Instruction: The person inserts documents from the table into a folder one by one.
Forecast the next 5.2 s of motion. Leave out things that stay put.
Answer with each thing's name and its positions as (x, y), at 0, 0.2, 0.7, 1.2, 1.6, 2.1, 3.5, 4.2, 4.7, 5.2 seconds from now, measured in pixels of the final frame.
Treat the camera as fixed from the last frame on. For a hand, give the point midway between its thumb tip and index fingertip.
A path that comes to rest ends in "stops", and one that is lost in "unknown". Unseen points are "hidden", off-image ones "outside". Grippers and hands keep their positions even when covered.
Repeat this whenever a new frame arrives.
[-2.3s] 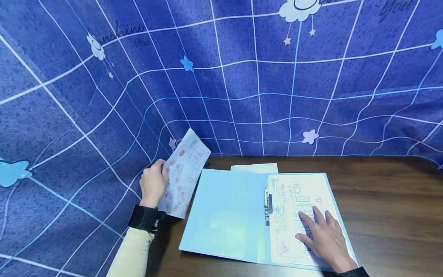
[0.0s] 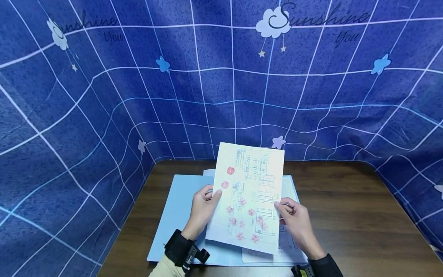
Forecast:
diagram sheet with red stamps: (247, 197) (254, 198) (277, 197) (286, 206) (283, 211) (274, 215) stops
left hand: (216, 189) (220, 192) (228, 212) (231, 231) stops
right hand: (270, 202) (278, 200) (299, 198) (306, 205) (304, 210) (295, 213) (273, 219) (263, 229) stops

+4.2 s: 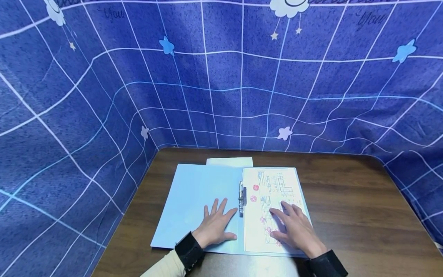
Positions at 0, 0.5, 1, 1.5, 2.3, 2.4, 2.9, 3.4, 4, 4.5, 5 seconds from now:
white sheet with printed text: (230, 162) (230, 162) (230, 162) (230, 162) (230, 162) (230, 162) (230, 162) (229, 162) (232, 157) (237, 149) (260, 133)
right hand: (266, 221) (266, 222) (266, 222) (264, 204) (248, 154) (245, 155) (242, 159) (243, 162) (248, 155) (251, 133) (284, 105)

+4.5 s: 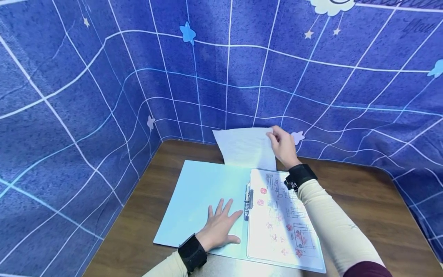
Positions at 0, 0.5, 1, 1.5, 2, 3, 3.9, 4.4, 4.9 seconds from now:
white sheet with printed text: (247, 149) (276, 136) (299, 166) (298, 195) (294, 209) (284, 213) stops
right hand: (265, 135) (306, 109) (327, 133) (318, 161) (310, 175) (300, 180) (299, 182) (301, 180) (295, 196)

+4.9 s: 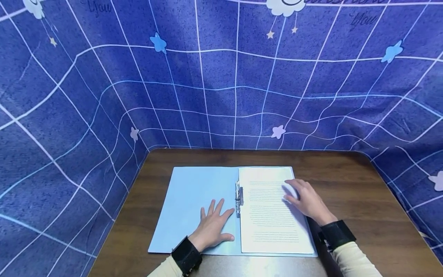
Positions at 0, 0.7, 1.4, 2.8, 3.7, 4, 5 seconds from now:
left hand: (230, 223) (231, 223) (231, 223) (233, 180) (233, 182) (234, 194) (236, 205)
right hand: (281, 188) (275, 211) stops

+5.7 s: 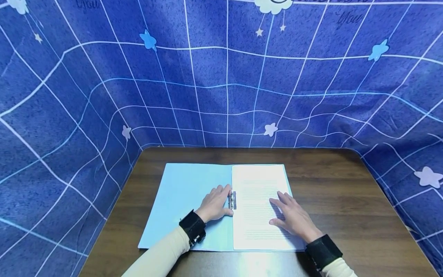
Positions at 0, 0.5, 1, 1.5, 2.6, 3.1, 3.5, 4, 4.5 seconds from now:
light blue folder with metal clip: (227, 205) (227, 205) (227, 205) (227, 205) (237, 204) (259, 205) (263, 206) (262, 207) (260, 209)
left hand: (228, 204) (230, 203) (226, 200) (166, 183) (201, 159) (253, 190) (260, 204) (262, 212) unknown

